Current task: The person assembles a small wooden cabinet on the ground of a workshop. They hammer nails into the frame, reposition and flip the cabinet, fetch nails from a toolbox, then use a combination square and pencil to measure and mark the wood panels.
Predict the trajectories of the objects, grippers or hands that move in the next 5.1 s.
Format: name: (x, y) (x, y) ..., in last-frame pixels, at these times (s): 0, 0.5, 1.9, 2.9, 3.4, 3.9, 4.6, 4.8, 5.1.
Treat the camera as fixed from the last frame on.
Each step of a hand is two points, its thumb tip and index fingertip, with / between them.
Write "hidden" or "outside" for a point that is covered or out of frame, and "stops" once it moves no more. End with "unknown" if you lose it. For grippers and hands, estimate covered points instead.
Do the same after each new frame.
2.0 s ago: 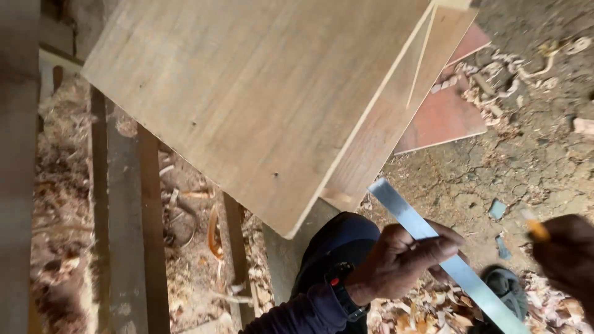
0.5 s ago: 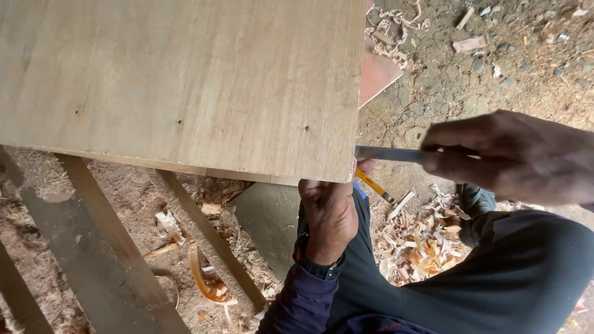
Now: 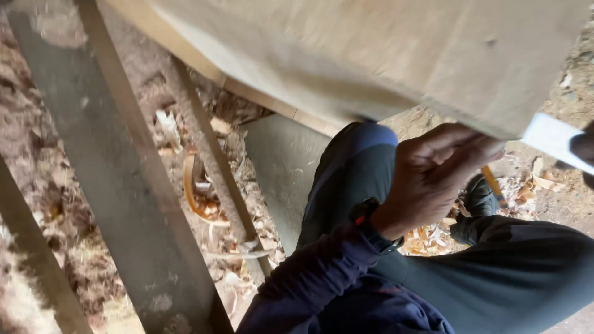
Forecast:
metal combination square: (561, 132) (586, 129) (532, 120) (533, 121) (526, 123) (508, 128) (544, 198) (550, 206) (555, 211)
yellow pencil: (491, 181) (524, 163) (492, 157) (496, 157) (488, 159) (482, 162) (418, 154) (389, 162) (385, 172)
left hand: (488, 153)/(496, 145) (501, 144)/(495, 138) (458, 105)/(468, 84) (468, 106)/(481, 95) (458, 103)/(470, 81) (448, 112)/(457, 88) (394, 120)/(422, 125) (386, 129)/(395, 141) (395, 150)/(387, 160)

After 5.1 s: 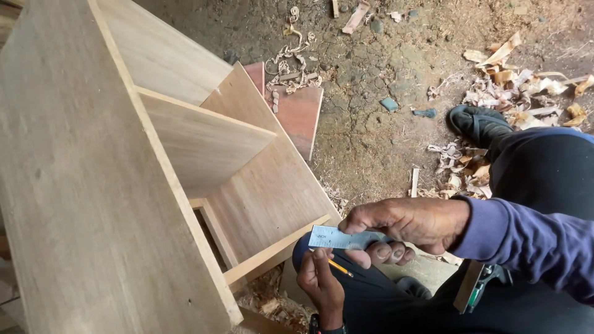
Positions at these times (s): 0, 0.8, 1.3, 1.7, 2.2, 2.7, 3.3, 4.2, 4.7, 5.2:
metal combination square: (373, 239) (367, 237) (359, 239) (282, 249) (264, 253) (261, 261) (267, 264) (365, 234) (357, 246) (348, 245)
yellow pencil: (334, 264) (332, 262) (330, 262) (332, 269) (339, 276) (342, 276) (344, 270) (346, 262) (345, 268) (343, 266)
left hand: (318, 250)/(330, 251) (313, 250)/(329, 249) (310, 251)/(327, 253) (315, 252)/(326, 263) (316, 252)/(328, 247) (317, 252)/(332, 252) (315, 256)/(329, 247) (328, 245)/(338, 251) stops
right hand: (357, 230)/(365, 260) (345, 226)/(361, 260) (335, 230)/(350, 263) (286, 240)/(320, 241) (271, 259)/(261, 255) (265, 269)/(252, 265) (276, 272)/(259, 267) (341, 225)/(360, 256) (334, 235)/(355, 268) (326, 238)/(352, 266)

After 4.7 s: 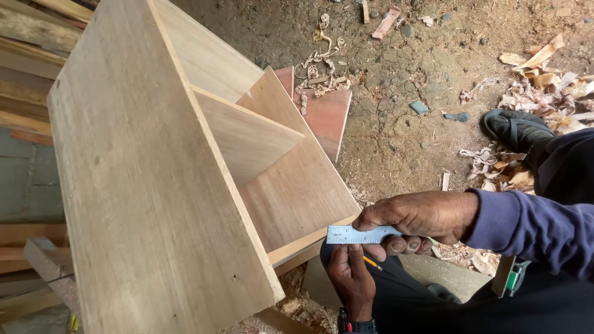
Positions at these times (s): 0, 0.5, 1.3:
metal combination square: (382, 233) (374, 231) (317, 230)
yellow pencil: (368, 261) (366, 259) (382, 291)
left hand: (352, 242)/(362, 245) (350, 241)/(360, 245) (385, 264)/(391, 258)
right hand: (361, 222)/(381, 253) (353, 224)/(377, 251) (334, 223)/(341, 234)

